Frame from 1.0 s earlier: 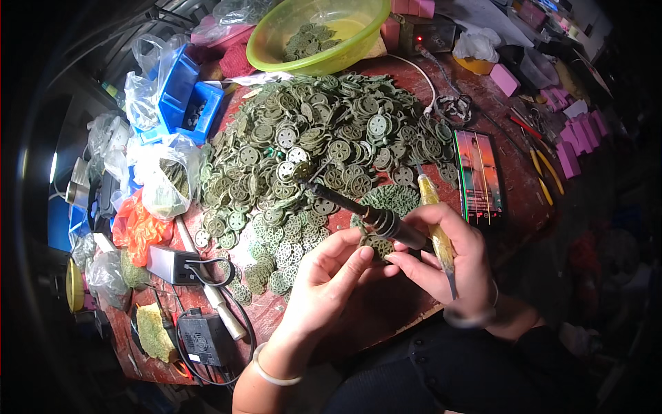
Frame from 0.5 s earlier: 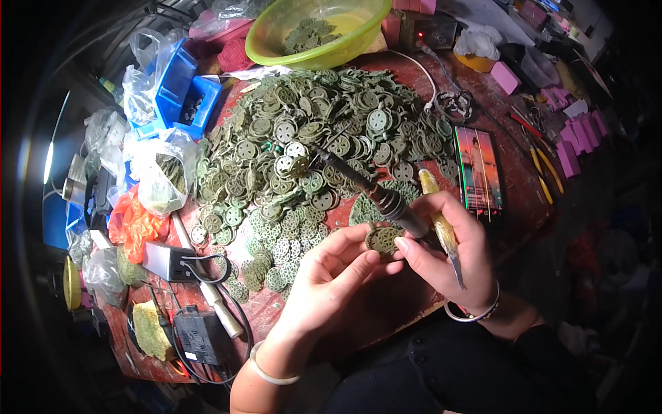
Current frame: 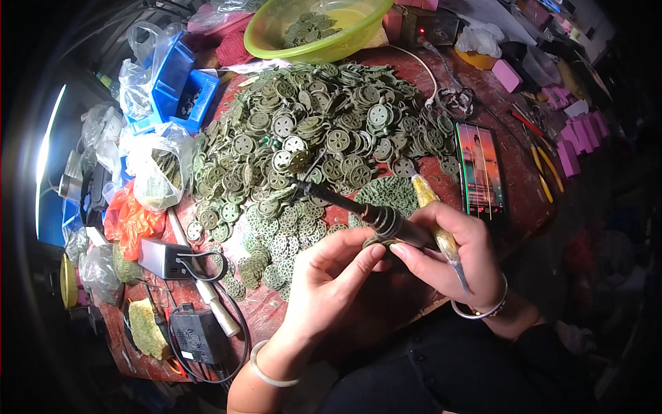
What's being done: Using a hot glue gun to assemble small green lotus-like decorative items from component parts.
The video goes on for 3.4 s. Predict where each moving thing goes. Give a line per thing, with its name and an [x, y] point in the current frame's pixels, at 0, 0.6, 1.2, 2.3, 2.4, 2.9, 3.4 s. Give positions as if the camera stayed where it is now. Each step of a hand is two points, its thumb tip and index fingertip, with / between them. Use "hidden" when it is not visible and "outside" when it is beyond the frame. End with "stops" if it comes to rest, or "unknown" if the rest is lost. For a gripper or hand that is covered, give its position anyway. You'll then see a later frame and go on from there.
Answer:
black soldering iron: [376, 217] [384, 199] [387, 196] [406, 189] [434, 175] [476, 106] [486, 112]
yellow-handled pointed craft tool: [441, 232] [445, 232] [446, 232] [461, 226] [486, 211] [510, 142] [542, 169]
small green perforated lotus disc: [382, 244] [384, 237] [384, 238] [392, 237] [376, 241] [391, 292] [377, 290]
left hand: [375, 253]/[379, 235] [366, 245]/[382, 230] [366, 245]/[383, 236] [378, 249]/[381, 216] [365, 252]/[365, 221] [380, 299]/[380, 272] [365, 301]/[364, 274]
right hand: [402, 247]/[407, 233] [401, 244]/[406, 225] [398, 246]/[405, 227] [418, 229]/[431, 211] [451, 204]/[465, 186] [501, 143]/[503, 127] [508, 163]/[515, 152]

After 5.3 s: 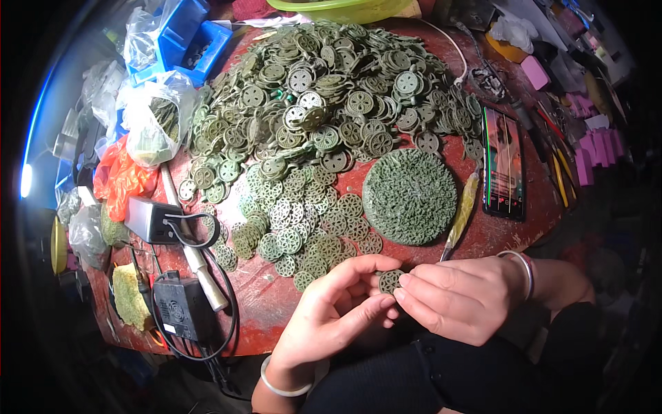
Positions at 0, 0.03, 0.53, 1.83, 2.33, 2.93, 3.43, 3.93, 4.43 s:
small green perforated lotus disc: [392, 283] [392, 283] [389, 274] [375, 256] [376, 256] [375, 258] [372, 275] [377, 279] [382, 283]
left hand: [385, 301]/[392, 264] [385, 301]/[392, 264] [382, 291]/[387, 256] [376, 278]/[357, 244] [377, 278]/[357, 246] [379, 280]/[359, 250] [362, 278]/[356, 258] [378, 285]/[386, 271] [333, 266]/[330, 259]
right hand: [420, 305]/[416, 291] [421, 305]/[417, 291] [410, 294]/[410, 289] [401, 263]/[402, 248] [399, 258]/[402, 246] [394, 261]/[404, 250] [395, 271]/[394, 263] [401, 193]/[409, 184] [340, 146]/[340, 132]

